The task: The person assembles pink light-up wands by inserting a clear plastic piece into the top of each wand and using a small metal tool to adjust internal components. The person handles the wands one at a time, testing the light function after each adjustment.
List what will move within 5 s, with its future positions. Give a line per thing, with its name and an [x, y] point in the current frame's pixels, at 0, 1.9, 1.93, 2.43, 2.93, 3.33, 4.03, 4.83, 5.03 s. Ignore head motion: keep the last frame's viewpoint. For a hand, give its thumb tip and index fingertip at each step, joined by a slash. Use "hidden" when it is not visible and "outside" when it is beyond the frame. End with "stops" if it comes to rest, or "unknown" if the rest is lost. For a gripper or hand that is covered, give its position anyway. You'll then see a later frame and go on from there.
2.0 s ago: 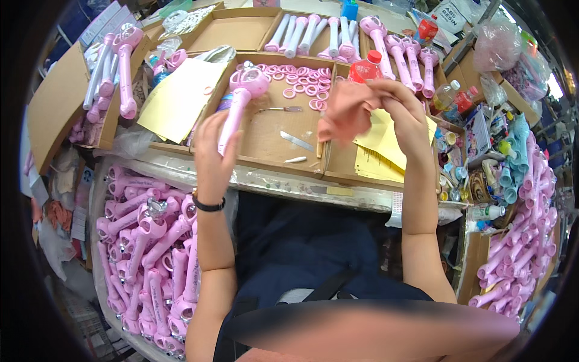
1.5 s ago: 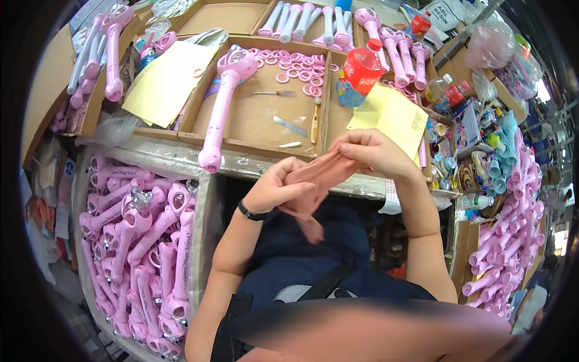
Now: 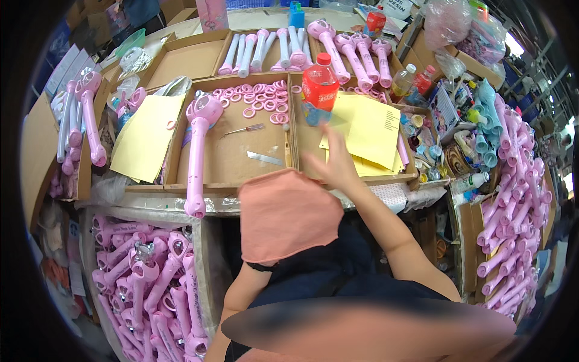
pink light-up wand with silver crown: [197, 145] [197, 145] [197, 145] [193, 163] [214, 197] [211, 207] [213, 224] [309, 178] [280, 190]
salmon-pink cloth: [288, 217] [220, 261] [213, 265] [175, 257] [219, 209] [198, 211] [207, 220] [282, 257] [262, 215]
left hand: [297, 226]/[293, 222] [244, 244]/[223, 226] [218, 252]/[203, 236] [176, 241]/[179, 232] [241, 180]/[225, 173] [218, 191]/[206, 184] [229, 203]/[217, 203] [312, 239]/[307, 236] [297, 205]/[295, 207]
right hand: [303, 152]/[323, 121] [265, 145]/[259, 130] [251, 160]/[245, 151] [236, 225]/[233, 203] [273, 251]/[265, 218] [283, 253]/[273, 228] [286, 270]/[274, 254] [327, 149]/[322, 116] [282, 163]/[307, 125]

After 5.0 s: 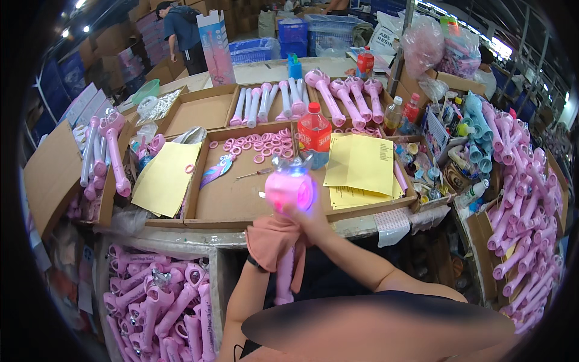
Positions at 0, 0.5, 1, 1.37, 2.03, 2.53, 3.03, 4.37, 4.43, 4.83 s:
pink light-up wand with silver crown: [289, 222] [318, 191] [339, 199] [328, 194] [304, 231] [304, 236] [292, 252] [298, 247] [297, 253] [293, 247]
salmon-pink cloth: [273, 243] [299, 281] [289, 272] [266, 268] [270, 247] [271, 251] [240, 247] [256, 268] [247, 260] [254, 257]
left hand: [303, 232]/[303, 234] [297, 262]/[298, 260] [317, 274]/[310, 258] [304, 248]/[307, 249] [283, 221]/[267, 210] [287, 229]/[292, 223] [231, 211]/[243, 202] [288, 234]/[263, 212] [288, 235]/[267, 211] [275, 229]/[258, 216]
right hand: [288, 195]/[308, 164] [361, 152]/[320, 134] [381, 181]/[329, 165] [336, 181]/[313, 183] [306, 243]/[293, 238] [313, 228]/[297, 249] [292, 271]/[290, 251] [304, 271]/[304, 258] [307, 279]/[305, 268] [300, 271]/[309, 253]

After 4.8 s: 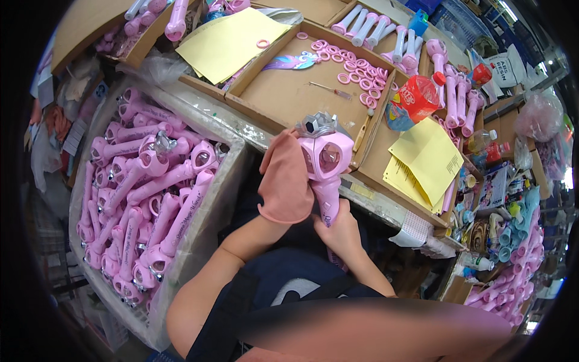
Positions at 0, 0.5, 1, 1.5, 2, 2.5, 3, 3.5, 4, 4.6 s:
pink light-up wand with silver crown: [327, 192] [319, 197] [324, 193] [319, 188] [297, 161] [281, 150] [305, 160] [321, 174] [332, 173] [323, 166]
salmon-pink cloth: [285, 179] [279, 177] [279, 187] [281, 186] [267, 168] [252, 140] [279, 172] [289, 177] [296, 182] [292, 172]
left hand: [327, 165]/[319, 140] [296, 129]/[347, 142] [321, 167]/[309, 138] [293, 143]/[340, 141] [314, 150]/[290, 122] [275, 112]/[285, 116] [304, 141]/[328, 141] [294, 147]/[316, 130] [330, 177]/[326, 150] [333, 149]/[341, 146]
right hand: [313, 215]/[332, 203] [322, 231]/[313, 219] [311, 217]/[329, 211] [334, 220]/[313, 221] [313, 210]/[303, 210] [347, 214]/[321, 201] [311, 211]/[308, 196] [329, 185]/[313, 194] [331, 180]/[337, 159] [328, 168]/[327, 185]

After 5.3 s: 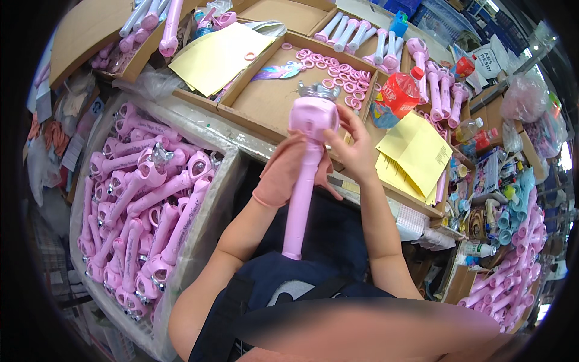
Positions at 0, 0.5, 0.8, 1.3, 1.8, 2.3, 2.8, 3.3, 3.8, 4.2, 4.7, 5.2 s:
pink light-up wand with silver crown: [309, 163] [302, 166] [293, 171] [297, 176] [269, 175] [229, 175] [243, 164] [271, 169] [264, 166] [260, 165] [254, 167] [266, 163]
salmon-pink cloth: [282, 172] [285, 168] [276, 174] [290, 182] [260, 180] [229, 181] [226, 170] [250, 174] [237, 175] [236, 177] [237, 187] [243, 198]
small screwdriver: [318, 96] [318, 96] [318, 96] [318, 96] [318, 96] [324, 99] [340, 106] [324, 106] [306, 161] [305, 163] [307, 160] [319, 178]
left hand: [304, 144]/[321, 142] [297, 130]/[307, 122] [288, 134]/[298, 124] [285, 143]/[298, 129] [258, 136]/[274, 127] [206, 142]/[245, 140] [219, 132]/[249, 118] [248, 132]/[304, 130] [254, 139]/[278, 143] [262, 146]/[277, 148] [268, 158]/[261, 145] [283, 173]/[268, 147]
right hand: [327, 129]/[340, 101] [329, 133]/[332, 105] [318, 137]/[320, 107] [316, 148]/[317, 116] [297, 141]/[296, 121] [325, 105]/[327, 94] [342, 116]/[343, 115] [325, 129]/[315, 120] [327, 176]/[331, 168] [316, 171]/[316, 162] [322, 168]/[323, 162] [320, 185]/[326, 178]

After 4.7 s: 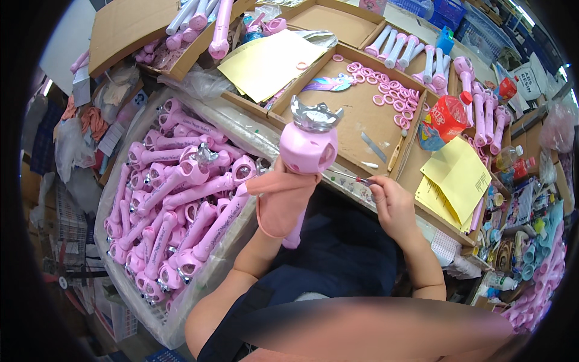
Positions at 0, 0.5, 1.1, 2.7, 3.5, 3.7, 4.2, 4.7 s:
pink light-up wand with silver crown: [302, 179] [314, 176] [325, 194] [313, 167] [286, 172] [289, 174] [321, 179] [312, 178]
salmon-pink cloth: [282, 197] [287, 208] [281, 211] [297, 188] [283, 175] [280, 178] [306, 185] [297, 183]
small screwdriver: [355, 178] [363, 197] [360, 223] hidden [342, 231] [342, 243] [364, 128] [375, 153]
left hand: [317, 172]/[311, 158] [330, 188]/[318, 161] [335, 214]/[327, 160] [328, 179]/[326, 185] [238, 147]/[280, 126] [287, 155]/[288, 132] [294, 144]/[318, 131] [291, 151]/[324, 150]
right hand: [368, 188]/[370, 181] [364, 203]/[371, 197] [363, 209]/[362, 231] [330, 217]/[351, 211] [308, 259]/[326, 240] [313, 260]/[331, 244] [329, 143]/[352, 139] [371, 169]/[375, 162]

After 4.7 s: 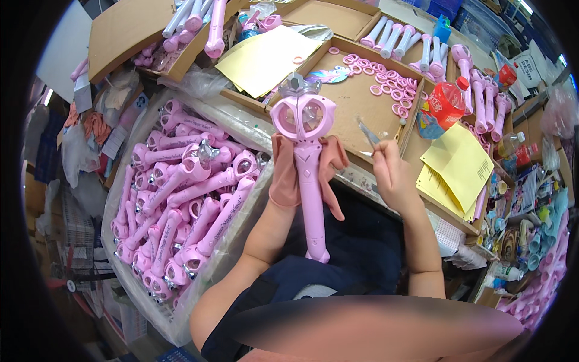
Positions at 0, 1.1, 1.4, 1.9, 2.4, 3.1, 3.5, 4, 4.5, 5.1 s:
pink light-up wand with silver crown: [308, 168] [310, 168] [313, 173] [337, 188] [316, 179] [318, 180] [322, 180] [328, 185] [314, 150] [311, 158]
salmon-pink cloth: [294, 174] [290, 184] [293, 192] [299, 213] [295, 189] [293, 195] [296, 201] [300, 206] [298, 181] [291, 173]
small screwdriver: [372, 142] [355, 175] [359, 181] [365, 187] [370, 192] [351, 189] [355, 197] [355, 204] hidden hidden
left hand: [287, 142]/[319, 140] [322, 170]/[326, 170] [333, 178]/[328, 174] [345, 217]/[344, 178] [329, 179]/[328, 174] [331, 178]/[325, 184] [329, 184]/[323, 177] [338, 192]/[334, 177] [329, 164]/[326, 153] [329, 164]/[339, 153]
right hand: [369, 158]/[372, 151] [361, 180]/[364, 172] [357, 191]/[363, 184] [363, 209]/[364, 218] [369, 203]/[372, 205] [360, 198]/[361, 188] [358, 207]/[361, 202] [362, 207]/[357, 218] [311, 229]/[332, 219] [313, 236]/[334, 224]

